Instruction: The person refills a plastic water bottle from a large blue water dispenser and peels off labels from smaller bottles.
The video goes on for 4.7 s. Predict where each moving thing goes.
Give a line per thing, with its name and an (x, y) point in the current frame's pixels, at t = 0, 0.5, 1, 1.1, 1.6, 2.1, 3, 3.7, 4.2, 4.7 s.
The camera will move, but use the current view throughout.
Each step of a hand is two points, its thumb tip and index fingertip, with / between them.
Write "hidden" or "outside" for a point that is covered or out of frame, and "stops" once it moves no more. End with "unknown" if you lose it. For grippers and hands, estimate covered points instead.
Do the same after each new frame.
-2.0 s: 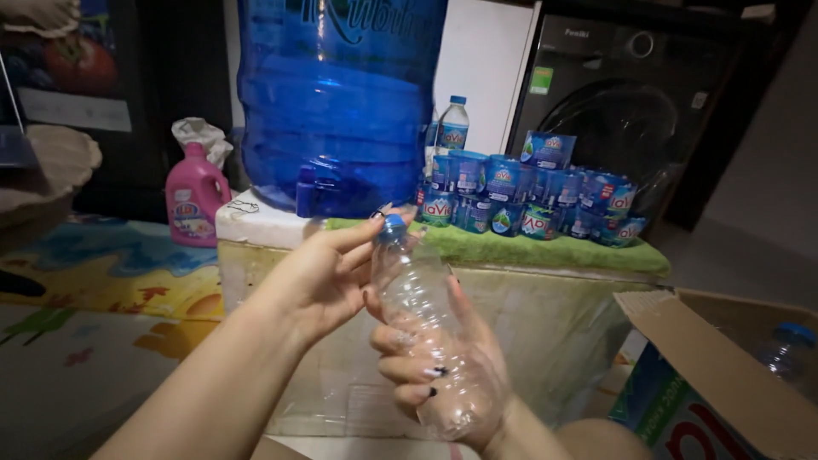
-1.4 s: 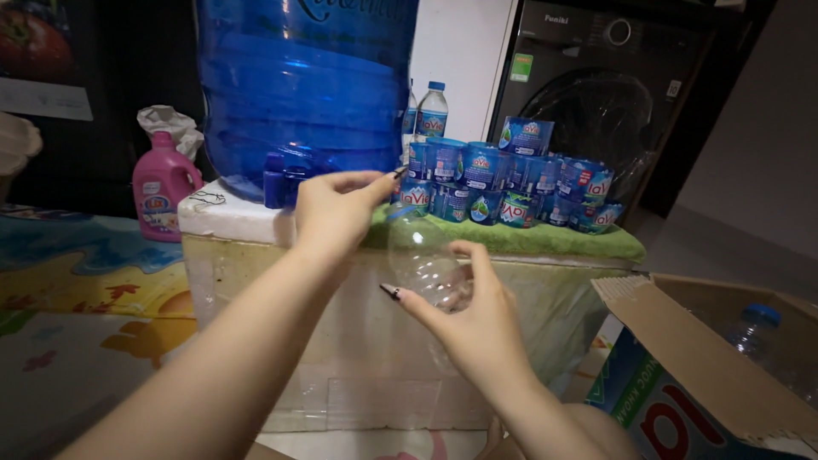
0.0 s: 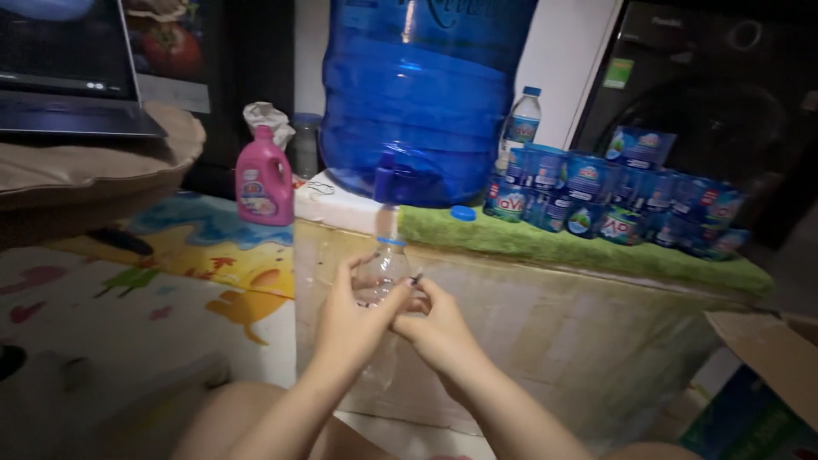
clear plastic bottle: (381, 304) (370, 270) (371, 258) (374, 259) (380, 256) stops
left hand: (408, 286)/(376, 256) (395, 245)/(361, 228) (404, 237)/(370, 202) (403, 235)/(373, 201) (413, 233)/(383, 205) stops
right hand: (386, 319)/(385, 286) (372, 279)/(384, 253) (382, 282)/(413, 226) (403, 246)/(423, 200) (389, 154)/(386, 142) (390, 145)/(378, 135) (391, 147)/(374, 149) stops

